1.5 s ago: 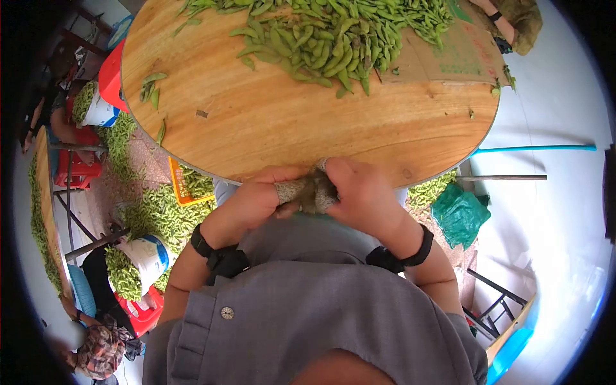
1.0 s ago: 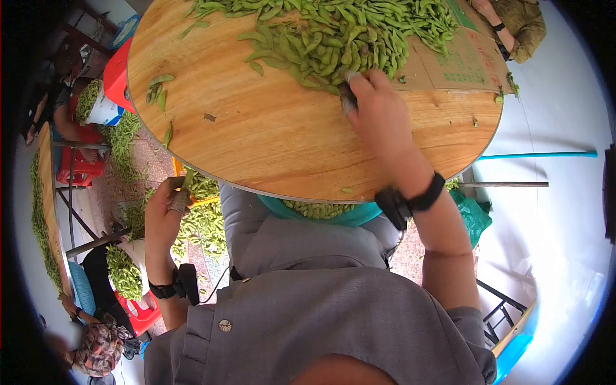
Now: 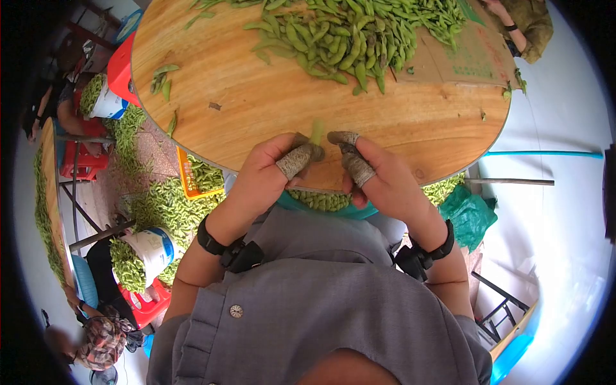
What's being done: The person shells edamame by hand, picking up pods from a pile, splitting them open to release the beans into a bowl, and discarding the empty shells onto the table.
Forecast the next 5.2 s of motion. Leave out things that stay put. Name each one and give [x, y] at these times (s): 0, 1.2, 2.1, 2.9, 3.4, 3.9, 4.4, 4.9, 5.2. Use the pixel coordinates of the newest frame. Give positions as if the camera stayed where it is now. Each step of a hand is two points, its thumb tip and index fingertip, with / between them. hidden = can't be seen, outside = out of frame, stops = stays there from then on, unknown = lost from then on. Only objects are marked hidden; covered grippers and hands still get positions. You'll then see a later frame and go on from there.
small black knife: [353, 160] [363, 193] [370, 162] [362, 166] [374, 167] [373, 169] [396, 158] [348, 217] [371, 76]
green edamame pod: [317, 134] [329, 153] [339, 162] [336, 165] [339, 164] [335, 178] [344, 171] [177, 141] [161, 153]
left hand: [308, 156]/[320, 153] [316, 174]/[312, 158] [314, 184]/[322, 181] [310, 181]/[327, 171] [325, 174]/[335, 176] [331, 181]/[322, 178] [325, 188]/[328, 185] [162, 159]/[167, 149] [157, 166]/[154, 161]
right hand: [353, 165]/[337, 148] [351, 176]/[331, 158] [349, 171]/[359, 146] [347, 177]/[361, 161] [353, 163]/[350, 160] [355, 170]/[359, 161] [369, 168]/[364, 162] [349, 217]/[345, 206] [361, 86]/[373, 80]

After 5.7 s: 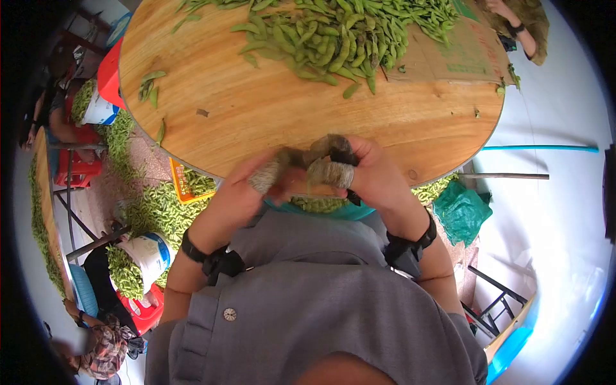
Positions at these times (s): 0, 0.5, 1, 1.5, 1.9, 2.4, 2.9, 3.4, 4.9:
small black knife: [346, 168] [347, 172] [342, 177] [358, 183] [357, 183] [342, 208] [351, 105] [330, 77] [320, 170]
green edamame pod: hidden [315, 157] [312, 161] [324, 174] [329, 201] [217, 142] [253, 149] [185, 143] hidden
green edamame pod: [351, 90] [351, 90] [351, 90] [351, 90] [351, 90] [351, 90] hidden hidden [289, 160]
left hand: [278, 159]/[289, 150] [303, 166]/[313, 155] [304, 175]/[310, 168] [296, 172]/[315, 174] [309, 185]/[330, 200] [218, 160]/[230, 158] [248, 158]/[258, 141] [193, 148]/[199, 136] [290, 178]/[288, 172]
right hand: [316, 165]/[310, 158] [340, 180]/[326, 164] [334, 185]/[312, 154] [336, 175]/[322, 168] [336, 207]/[331, 192] [343, 214]/[337, 201] [352, 115]/[357, 102] [333, 88]/[339, 76] [319, 185]/[304, 170]

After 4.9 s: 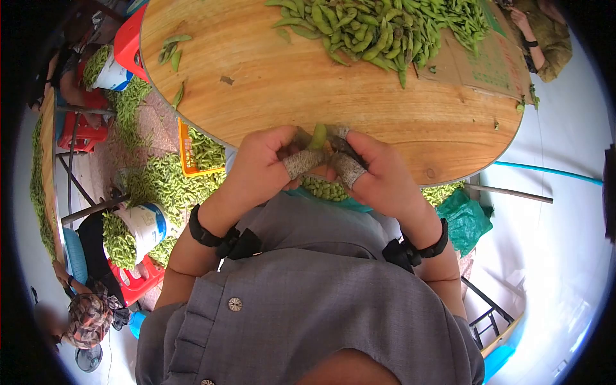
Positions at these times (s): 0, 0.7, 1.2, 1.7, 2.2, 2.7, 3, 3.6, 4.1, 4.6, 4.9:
small black knife: [348, 153] [366, 192] [368, 203] [383, 166] [385, 144] [380, 173] [380, 184] [383, 176] [385, 66] [383, 162] [375, 163]
green edamame pod: [318, 138] [329, 158] [340, 135] [344, 144] [348, 153] [358, 158] [362, 179] [301, 145] hidden hidden hidden
left hand: [317, 156]/[314, 151] [328, 174]/[329, 163] [336, 169]/[326, 148] [340, 198]/[337, 206] [332, 166]/[338, 154] [333, 165]/[330, 158] [337, 186]/[338, 176] [280, 158]/[289, 152] [173, 152]/[169, 151] [344, 143]/[355, 141] [338, 154]/[347, 151]
right hand: [345, 168]/[331, 150] [350, 172]/[332, 161] [356, 157]/[342, 134] [364, 176]/[367, 169] [369, 163]/[374, 145] [374, 177]/[374, 157] [361, 176]/[356, 176] [362, 188]/[364, 179] [384, 80]/[393, 75] [370, 166]/[383, 153] [367, 170]/[360, 149]

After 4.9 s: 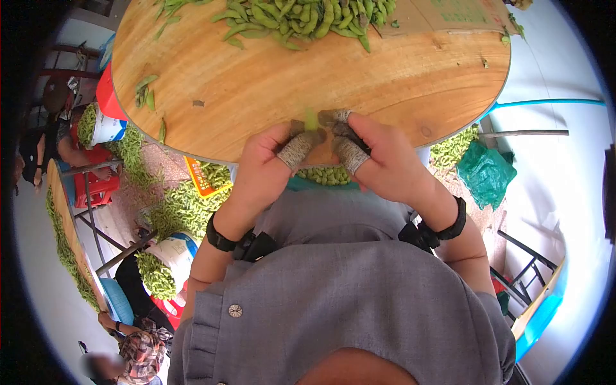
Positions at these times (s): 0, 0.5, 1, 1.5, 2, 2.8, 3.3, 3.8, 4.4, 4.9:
small black knife: [350, 138] [362, 170] [370, 159] [362, 186] [364, 144] [363, 67] [359, 56] [372, 121] [361, 145] [366, 164]
green edamame pod: [311, 120] [321, 131] [325, 151] [300, 158] [188, 176] hidden hidden hidden hidden hidden
green edamame pod: hidden hidden hidden hidden hidden hidden [338, 53] [323, 96] [329, 117] [325, 121]
left hand: [310, 140]/[320, 134] [311, 147]/[313, 141] [306, 148]/[334, 163] [286, 171]/[289, 166] [180, 190]/[184, 183] [225, 146]/[229, 132] [209, 139]/[203, 127] [323, 123]/[327, 116] [322, 140]/[320, 124] [320, 143]/[314, 131]
right hand: [344, 147]/[331, 128] [343, 155]/[322, 138] [338, 146]/[337, 152] [363, 187]/[366, 176] [350, 164]/[341, 147] [341, 79]/[357, 65] [353, 66]/[363, 57] [354, 112]/[350, 111] [345, 131]/[324, 114] [351, 144]/[324, 123]

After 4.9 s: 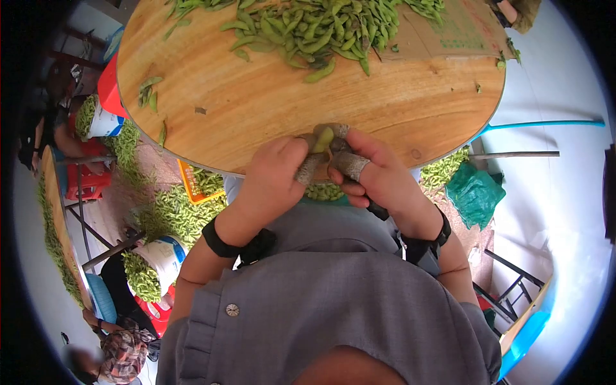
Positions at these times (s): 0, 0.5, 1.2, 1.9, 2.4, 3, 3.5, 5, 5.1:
small black knife: [358, 183] [348, 142] [350, 155] [338, 204] [314, 75] [353, 174] [352, 161] [365, 196] [376, 194]
green edamame pod: [322, 141] [324, 154] [325, 161] [239, 159] hidden hidden hidden hidden hidden
green edamame pod: [321, 72] [321, 72] [321, 72] [321, 72] [315, 102] [309, 135] [318, 143] [314, 155] [319, 155]
left hand: [316, 160]/[311, 149] [308, 166]/[319, 157] [310, 177]/[317, 169] [231, 176]/[235, 155] [174, 186]/[167, 164] [306, 152]/[310, 148] [313, 163]/[318, 157] [315, 150]/[323, 159] [310, 154]/[325, 163]
right hand: [345, 164]/[321, 142] [341, 157]/[346, 137] [341, 165]/[347, 151] [343, 203]/[339, 190] [312, 87]/[326, 78] [345, 181]/[336, 169] [348, 177]/[341, 163] [353, 169]/[337, 157] [355, 167]/[341, 165]

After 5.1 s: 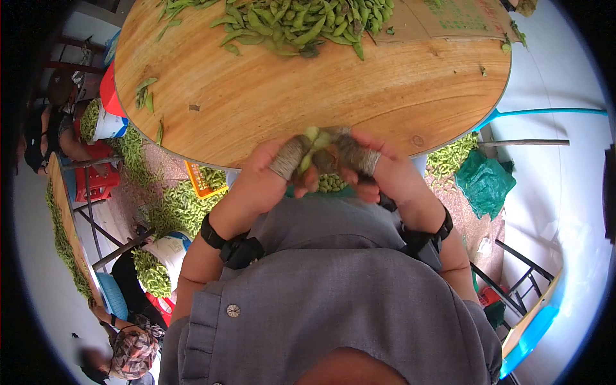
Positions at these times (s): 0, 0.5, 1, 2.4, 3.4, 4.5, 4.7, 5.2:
small black knife: [371, 185] [333, 153] [349, 138] [331, 137] [341, 155] [356, 185] [359, 142] [354, 153]
green edamame pod: [313, 145] [311, 154] [306, 133] [188, 159] hidden hidden hidden hidden
green edamame pod: hidden hidden hidden hidden [303, 108] [311, 137] [316, 143] [322, 145]
left hand: [299, 145]/[315, 154] [299, 180]/[313, 159] [297, 151]/[307, 133] [181, 184]/[182, 176] [296, 134]/[307, 127] [300, 171]/[306, 160] [302, 167]/[306, 158] [304, 156]/[315, 166]
right hand: [346, 156]/[331, 154] [332, 171]/[331, 148] [336, 153]/[338, 133] [325, 146]/[321, 128] [328, 138]/[315, 133] [338, 165]/[318, 146] [342, 141]/[340, 117] [331, 137]/[324, 136]

